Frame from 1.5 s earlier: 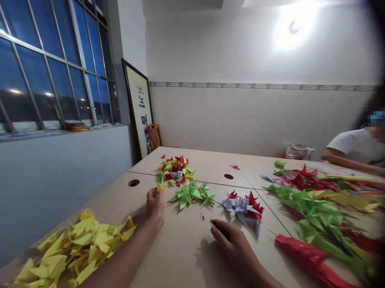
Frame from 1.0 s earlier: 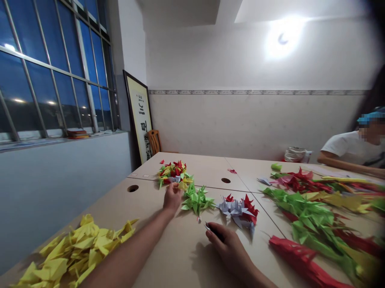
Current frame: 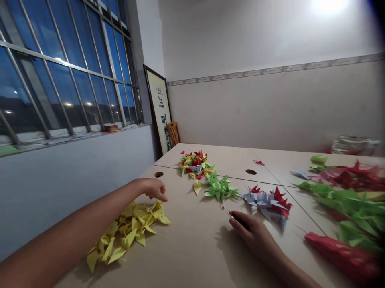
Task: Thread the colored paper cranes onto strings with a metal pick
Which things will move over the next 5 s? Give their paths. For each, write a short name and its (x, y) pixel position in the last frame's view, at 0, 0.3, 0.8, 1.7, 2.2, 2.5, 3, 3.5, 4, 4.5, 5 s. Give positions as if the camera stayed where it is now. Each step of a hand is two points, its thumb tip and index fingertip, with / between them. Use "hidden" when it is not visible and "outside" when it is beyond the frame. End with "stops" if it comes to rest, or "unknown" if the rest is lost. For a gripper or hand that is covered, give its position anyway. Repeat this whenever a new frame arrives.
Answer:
metal pick with dark handle: (238, 220) (242, 219) (243, 216) (246, 214) (243, 217) (244, 217) (241, 217) stops
yellow paper crane: hidden (163, 205) (222, 199) (226, 204) (225, 208) (225, 207) (194, 187) stops
yellow paper crane: hidden hidden hidden hidden hidden hidden hidden hidden (168, 214) (224, 208) (226, 212)
left hand: (167, 201)/(163, 199) (166, 200)/(169, 198) (224, 199)/(220, 197) (222, 198)/(217, 195) (228, 206)/(223, 200) (227, 205)/(222, 199) (200, 192)/(186, 182) (205, 201)/(202, 188) (169, 208)/(173, 211) (226, 208)/(225, 202) (227, 209)/(227, 205)
right hand: (235, 219)/(231, 213) (235, 218)/(229, 217) (235, 214)/(232, 218) (239, 212)/(234, 209) (235, 215)/(231, 220) (235, 213)/(230, 215) (236, 215)/(230, 213) (235, 220)/(230, 214) (234, 220)/(230, 219) (235, 216)/(232, 220) (234, 217)/(231, 223)

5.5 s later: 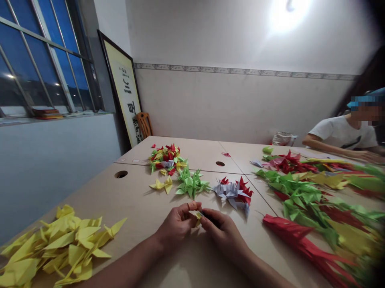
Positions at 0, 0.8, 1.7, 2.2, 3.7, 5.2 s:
yellow paper crane: (197, 216) (193, 205) (198, 210) (190, 205) hidden hidden
left hand: (202, 217)/(203, 205) (195, 207)/(192, 205) (201, 216)/(198, 211) (193, 208)/(189, 203) unknown
right hand: (202, 217)/(195, 214) (200, 219)/(197, 222) (200, 220)/(192, 220) (200, 219)/(196, 217) (200, 226)/(195, 223) (202, 220)/(197, 222)

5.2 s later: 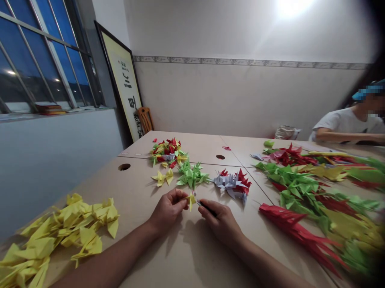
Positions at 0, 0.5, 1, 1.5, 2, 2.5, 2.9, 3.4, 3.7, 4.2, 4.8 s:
metal pick with dark handle: (206, 207) (207, 207) (206, 205) (203, 213) (205, 214) (201, 213) (200, 214) (198, 215) (199, 217) (204, 213) (202, 210)
yellow paper crane: (191, 200) (191, 198) (186, 193) (190, 196) (193, 200) (189, 197) (158, 179) hidden hidden hidden hidden
yellow paper crane: hidden hidden hidden hidden hidden hidden hidden hidden (110, 225) (179, 202) (187, 202)
left hand: (190, 200)/(190, 199) (189, 199)/(188, 197) (191, 198)/(190, 197) (188, 195)/(193, 196) (192, 198)/(194, 198) (189, 196)/(189, 196) (167, 185)/(153, 174) (165, 194)/(167, 184) (111, 225)/(118, 217) (179, 198)/(176, 200) (188, 202)/(185, 204)
right hand: (201, 207)/(196, 209) (201, 207)/(197, 208) (199, 205)/(196, 201) (195, 212)/(189, 210) (195, 211)/(189, 206) (195, 213)/(189, 210) (194, 214)/(191, 214) (193, 218)/(190, 212) (193, 219)/(188, 215) (197, 212)/(192, 208) (197, 211)/(193, 215)

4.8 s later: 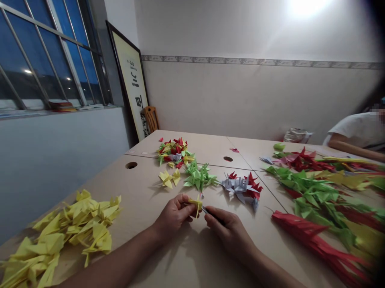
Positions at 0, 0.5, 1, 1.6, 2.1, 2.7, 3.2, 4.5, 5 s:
metal pick with dark handle: (212, 214) (214, 215) (211, 220) (212, 217) (209, 219) (211, 222) (212, 222) (211, 217) (210, 219)
yellow paper crane: (196, 205) (193, 204) (195, 205) (185, 197) (161, 181) hidden hidden hidden hidden
yellow paper crane: hidden hidden hidden hidden hidden hidden (109, 199) (196, 210) (189, 198)
left hand: (197, 205)/(194, 207) (193, 205)/(187, 206) (198, 212)/(195, 211) (182, 196)/(178, 196) (161, 188)/(151, 178) (113, 200)/(122, 193) (111, 195)/(115, 196) (198, 210)/(194, 207) (191, 201)/(187, 199)
right hand: (206, 215)/(202, 219) (207, 217)/(203, 212) (204, 221)/(200, 221) (205, 218)/(200, 217) (205, 220)/(200, 216) (204, 224)/(200, 218) (204, 225)/(199, 219) (205, 218)/(202, 223) (204, 220)/(200, 222)

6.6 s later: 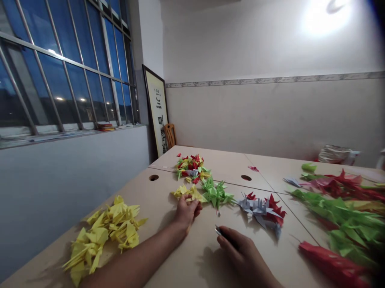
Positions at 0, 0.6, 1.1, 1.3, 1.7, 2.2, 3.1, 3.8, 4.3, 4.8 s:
metal pick with dark handle: (226, 236) (225, 241) (226, 239) (232, 231) (230, 233) (228, 233) (232, 231) (230, 234) stops
yellow paper crane: hidden hidden hidden (205, 219) (212, 215) (214, 222) (212, 216) (216, 219) (217, 219) (200, 194)
left hand: (200, 199)/(192, 197) (150, 212)/(155, 210) unknown
right hand: (219, 236)/(214, 235) (220, 243)/(216, 234) (221, 240)/(215, 239) (224, 230)/(219, 231) (222, 232)/(220, 238) (222, 232)/(219, 239) (225, 228)/(220, 230) (224, 233)/(220, 231) stops

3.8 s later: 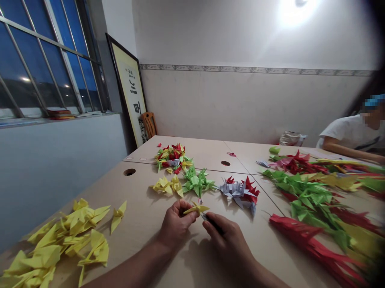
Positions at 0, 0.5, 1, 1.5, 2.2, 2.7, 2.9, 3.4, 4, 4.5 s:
yellow paper crane: (198, 209) (199, 209) (181, 186) (178, 184) stops
yellow paper crane: (119, 215) (119, 215) (119, 215) (124, 214) (132, 212) (196, 209) (197, 211) (201, 228) (193, 208) (191, 209)
left hand: (200, 212)/(191, 211) (199, 210)/(193, 210) (176, 184)/(176, 183) (158, 172)/(158, 166) (138, 208)/(141, 208) (195, 207)/(194, 204) (197, 209)/(196, 205) (200, 222)/(202, 204) (191, 211)/(187, 203) (194, 215)/(191, 204)

